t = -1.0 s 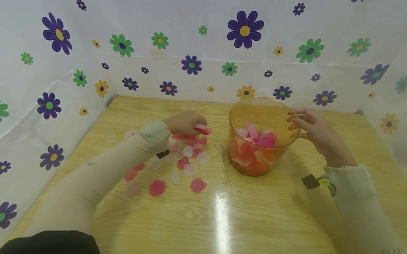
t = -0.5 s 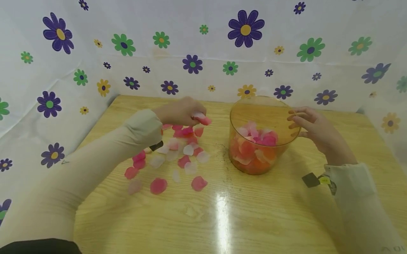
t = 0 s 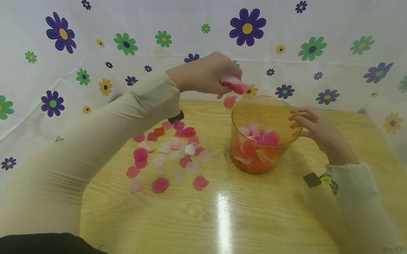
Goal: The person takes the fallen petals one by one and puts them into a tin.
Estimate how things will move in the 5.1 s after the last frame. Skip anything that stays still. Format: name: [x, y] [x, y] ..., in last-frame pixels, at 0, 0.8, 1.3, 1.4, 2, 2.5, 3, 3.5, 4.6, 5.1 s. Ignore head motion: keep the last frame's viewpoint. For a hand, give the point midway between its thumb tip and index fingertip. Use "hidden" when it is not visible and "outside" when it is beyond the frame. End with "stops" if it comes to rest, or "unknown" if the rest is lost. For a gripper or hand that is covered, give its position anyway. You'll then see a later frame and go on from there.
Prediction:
bunch of white and pink petals: [193, 152] [193, 152] [193, 152] [193, 152] [193, 152] [198, 150] [196, 150] [191, 139] [205, 94] [261, 76]
left hand: [225, 93] [261, 109] [241, 103] [232, 103] [197, 144] [193, 149] [192, 151] [186, 142] [200, 102] [248, 85]

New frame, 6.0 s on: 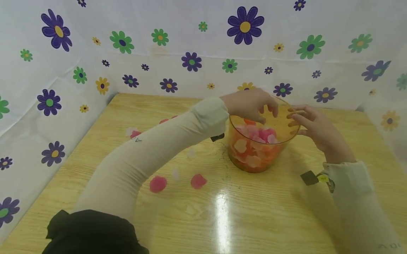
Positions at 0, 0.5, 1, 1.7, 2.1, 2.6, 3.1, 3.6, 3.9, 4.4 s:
small bunch of pale pink petals: [169, 144] [169, 144] [169, 144] [175, 143] [173, 144] [172, 143] [192, 107] [261, 95] [269, 108] hidden
left hand: [260, 122] [259, 114] [199, 127] [173, 147] [172, 147] [170, 145] [192, 115] [253, 105] [263, 115] [234, 103]

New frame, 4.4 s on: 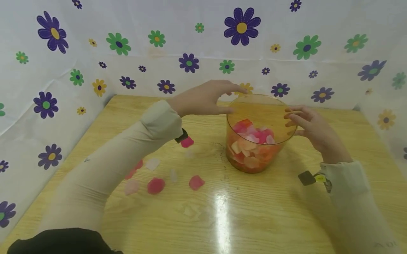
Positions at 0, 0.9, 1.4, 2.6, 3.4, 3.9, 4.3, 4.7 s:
bunch of magenta and pale pink petals: hidden [137, 152] [141, 158] [179, 141] [252, 104] hidden hidden hidden
left hand: [232, 104] [140, 133] [145, 157] [173, 141] [244, 107] [241, 104] [184, 113] [148, 124]

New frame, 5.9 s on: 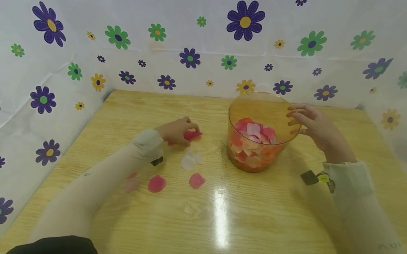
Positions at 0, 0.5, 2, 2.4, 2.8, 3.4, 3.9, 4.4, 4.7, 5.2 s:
bunch of pink and red petals: [189, 135] [190, 137] [242, 125] hidden hidden hidden hidden hidden hidden hidden
small bunch of magenta and white petals: hidden hidden [196, 149] [196, 149] [196, 149] [199, 153] [195, 153] [203, 162] [197, 170] [193, 151]
single pink petal: [197, 181] [197, 181] [197, 181] [197, 181] [197, 181] [197, 181] [197, 181] [200, 179] [200, 187] [204, 174]
left hand: [189, 138] [185, 139] [231, 127] [185, 143] [189, 151] [194, 158] [186, 168] [197, 173] [191, 174] [192, 154]

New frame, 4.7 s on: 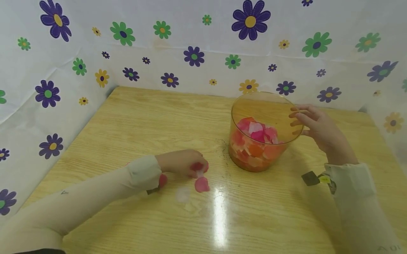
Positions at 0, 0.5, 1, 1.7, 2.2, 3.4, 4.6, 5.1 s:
small bunch of magenta and white petals: [200, 168] [196, 148] [253, 94] hidden hidden hidden hidden hidden
bunch of crimson, pink and white petals: [162, 181] [162, 181] [162, 181] [162, 181] [162, 181] [178, 192] [229, 108] hidden
single pink petal: [202, 185] [205, 172] stops
left hand: [193, 172] [194, 152] [245, 105] [249, 115] [170, 148] [180, 189] [226, 117] [258, 109]

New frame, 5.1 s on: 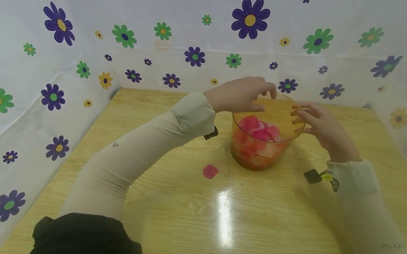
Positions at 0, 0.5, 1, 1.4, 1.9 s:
single pink petal: [210, 171] [210, 171] [211, 173] [210, 148] [250, 110]
left hand: [258, 108] [228, 119] [209, 171] [208, 151] [251, 113]

